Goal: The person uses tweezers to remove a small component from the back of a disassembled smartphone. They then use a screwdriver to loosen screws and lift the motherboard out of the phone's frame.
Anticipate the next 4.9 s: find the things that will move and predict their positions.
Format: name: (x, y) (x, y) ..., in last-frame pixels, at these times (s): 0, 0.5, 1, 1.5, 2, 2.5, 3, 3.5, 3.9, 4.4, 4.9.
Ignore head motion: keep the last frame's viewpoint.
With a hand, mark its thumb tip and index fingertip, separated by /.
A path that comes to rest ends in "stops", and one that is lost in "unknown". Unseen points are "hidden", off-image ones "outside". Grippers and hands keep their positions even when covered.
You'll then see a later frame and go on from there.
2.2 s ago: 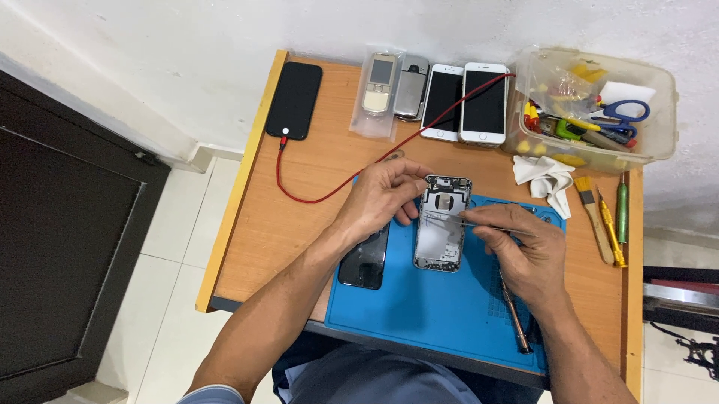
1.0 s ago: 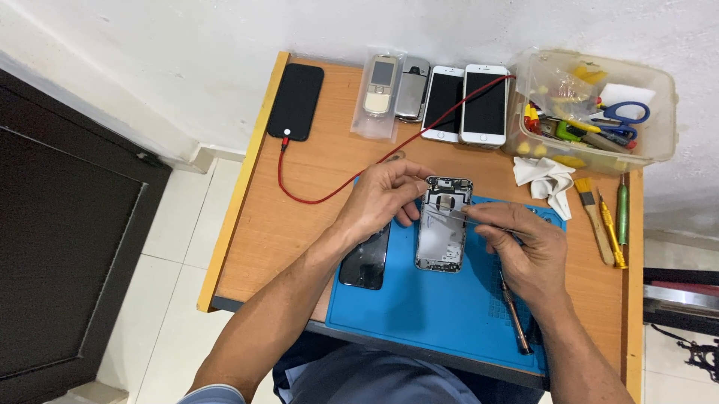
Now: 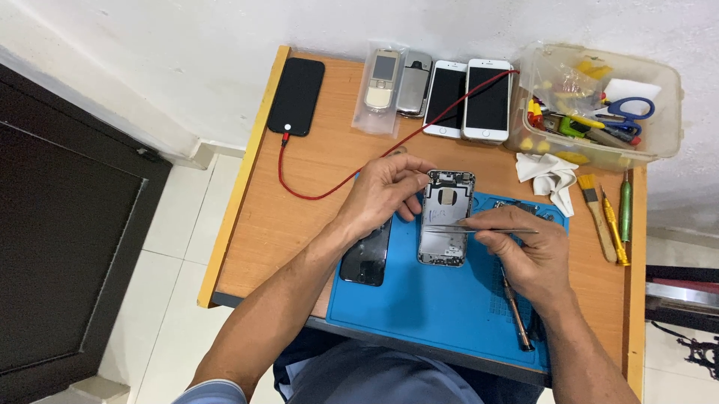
silver smartphone rear housing: (446, 218) (447, 218) (447, 215) (445, 211) (450, 214) (480, 192) stops
metal tweezers: (480, 229) (475, 234) (473, 237) (488, 236) (505, 218) (521, 201) stops
left hand: (420, 180)/(431, 168) (422, 180)/(431, 167) (423, 179)/(430, 166) (421, 174)/(429, 161) (426, 175)/(435, 159) (443, 227)/(456, 210) (440, 228)/(455, 207) (441, 219)/(455, 204) stops
right hand: (475, 224)/(469, 217) (469, 226)/(462, 222) (467, 229)/(458, 224) (486, 226)/(477, 227) (472, 221)/(474, 230) (493, 202)/(492, 217) (495, 202)/(492, 215) stops

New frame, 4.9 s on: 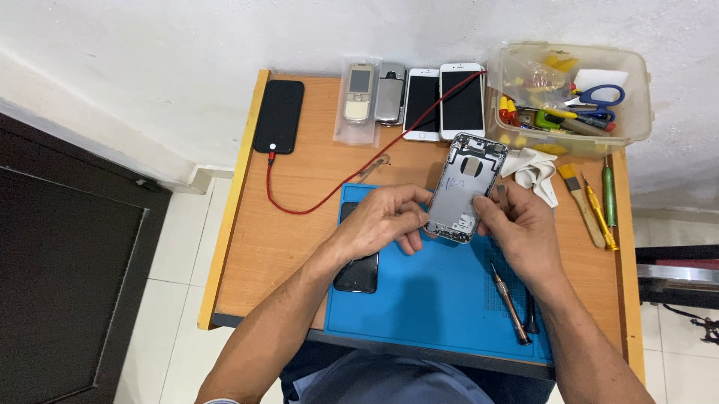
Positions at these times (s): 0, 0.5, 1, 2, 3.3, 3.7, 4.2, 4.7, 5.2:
silver smartphone rear housing: (465, 189) (465, 189) (464, 190) (443, 247) (441, 248) stops
metal tweezers: (502, 198) (503, 198) (502, 198) (506, 216) (478, 206) (490, 197) (500, 191) stops
left hand: (423, 221)/(439, 209) (423, 222)/(439, 212) (423, 223)/(438, 213) (416, 206)/(424, 205) (415, 213)/(402, 230) (406, 213)/(401, 228) (410, 211)/(400, 217) (417, 223)/(406, 230) (391, 228)/(408, 234)
right hand: (478, 196)/(478, 209) (476, 198)/(478, 211) (476, 198)/(478, 212) (513, 195)/(491, 208) (490, 211)/(486, 204) (506, 200)/(504, 195) (516, 197)/(514, 193) (513, 197)/(511, 192) (509, 197)/(509, 193)

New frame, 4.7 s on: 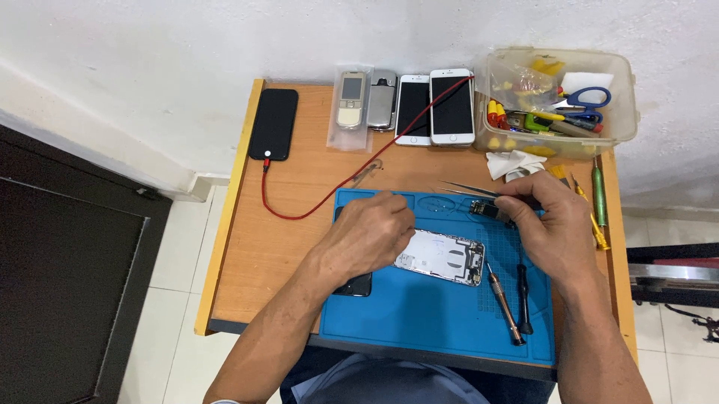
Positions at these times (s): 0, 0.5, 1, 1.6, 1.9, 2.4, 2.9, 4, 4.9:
silver smartphone rear housing: (435, 255) (436, 254) (436, 254) (436, 254) (436, 254) (436, 254) (436, 254) (442, 250) (416, 229)
metal tweezers: (490, 194) (488, 194) (488, 190) (489, 191) (488, 192) (575, 157) (624, 149) (474, 203) (471, 222)
left hand: (411, 226)/(400, 232) (386, 231)/(403, 236) (401, 219)/(400, 222) (406, 243)/(403, 249) (407, 234)/(404, 238) (385, 235)/(404, 246) (501, 217)/(492, 218) (453, 279)/(454, 241) (421, 213)/(423, 207)
right hand: (503, 198)/(502, 193) (500, 198)/(500, 193) (508, 196)/(507, 190) (506, 190)/(502, 189) (505, 189)/(501, 190) (598, 170)/(599, 167) (646, 169)/(647, 169) (488, 204)/(481, 198) (488, 228)/(485, 228)

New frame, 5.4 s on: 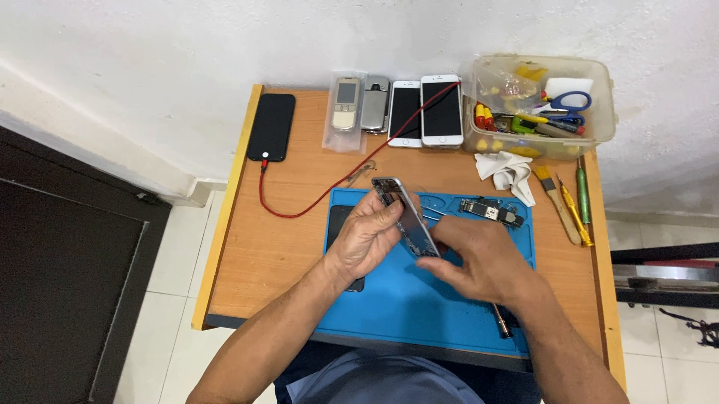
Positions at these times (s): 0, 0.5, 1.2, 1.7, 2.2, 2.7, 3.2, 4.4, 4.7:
silver smartphone rear housing: (408, 220) (423, 215) (423, 216) (422, 216) (422, 216) (424, 215) (425, 215) (441, 216) (431, 226)
left hand: (401, 201)/(408, 194) (399, 201)/(398, 174) (394, 198)/(389, 190) (391, 197)/(385, 190) (391, 196)/(388, 190) (399, 200)/(391, 192) (394, 194)/(393, 194) (407, 206)/(418, 216) (397, 195)/(412, 211)
right hand: (421, 254)/(429, 249) (446, 226)/(444, 228) (445, 221)/(440, 217) (446, 220)/(440, 217) (444, 219)/(440, 218) (444, 220)/(441, 219) (445, 219)/(443, 222) (468, 199)/(468, 206) (460, 207)/(458, 195)

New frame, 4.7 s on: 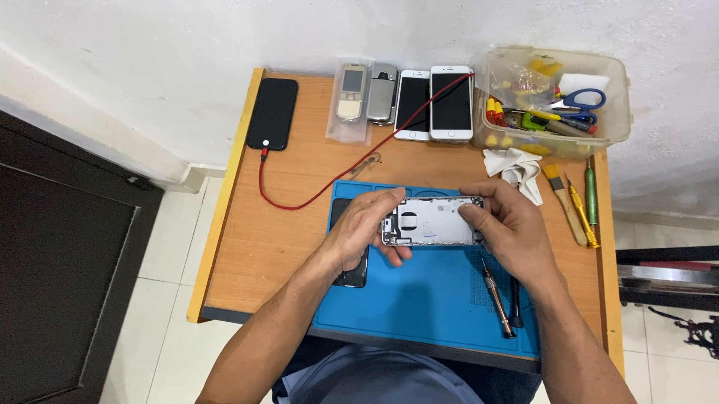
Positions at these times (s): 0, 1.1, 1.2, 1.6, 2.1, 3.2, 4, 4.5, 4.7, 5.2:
left hand: (404, 191)/(417, 207) (410, 248)/(416, 185) (410, 249)/(417, 185) (412, 246)/(422, 184) (409, 244)/(419, 184) (407, 236)/(418, 180) (401, 198)/(413, 196) (401, 193)/(408, 195) (398, 195)/(407, 200) (401, 196)/(405, 201)

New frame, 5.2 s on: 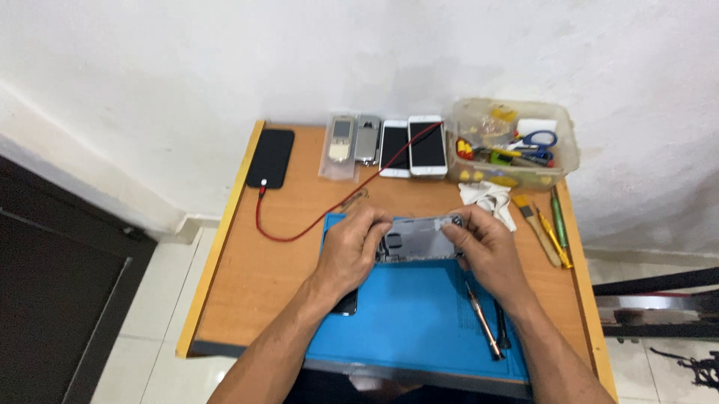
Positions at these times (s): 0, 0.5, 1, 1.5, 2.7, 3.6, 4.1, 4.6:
silver smartphone rear housing: (418, 239) (417, 241) (409, 233) (410, 228) (411, 229) (403, 225) stops
left hand: (386, 220)/(390, 224) (384, 222)/(386, 227) (380, 209)/(381, 211) (379, 207)/(381, 209) (380, 216)/(384, 216) (394, 223)/(402, 228) (388, 218)/(397, 221) (391, 221)/(396, 221)
right hand: (447, 226)/(441, 227) (447, 227)/(440, 219) (444, 227)/(432, 238) (452, 219)/(437, 238) (456, 218)/(442, 193) (418, 259)/(409, 256) (415, 263)/(408, 263) (414, 263)/(410, 266)

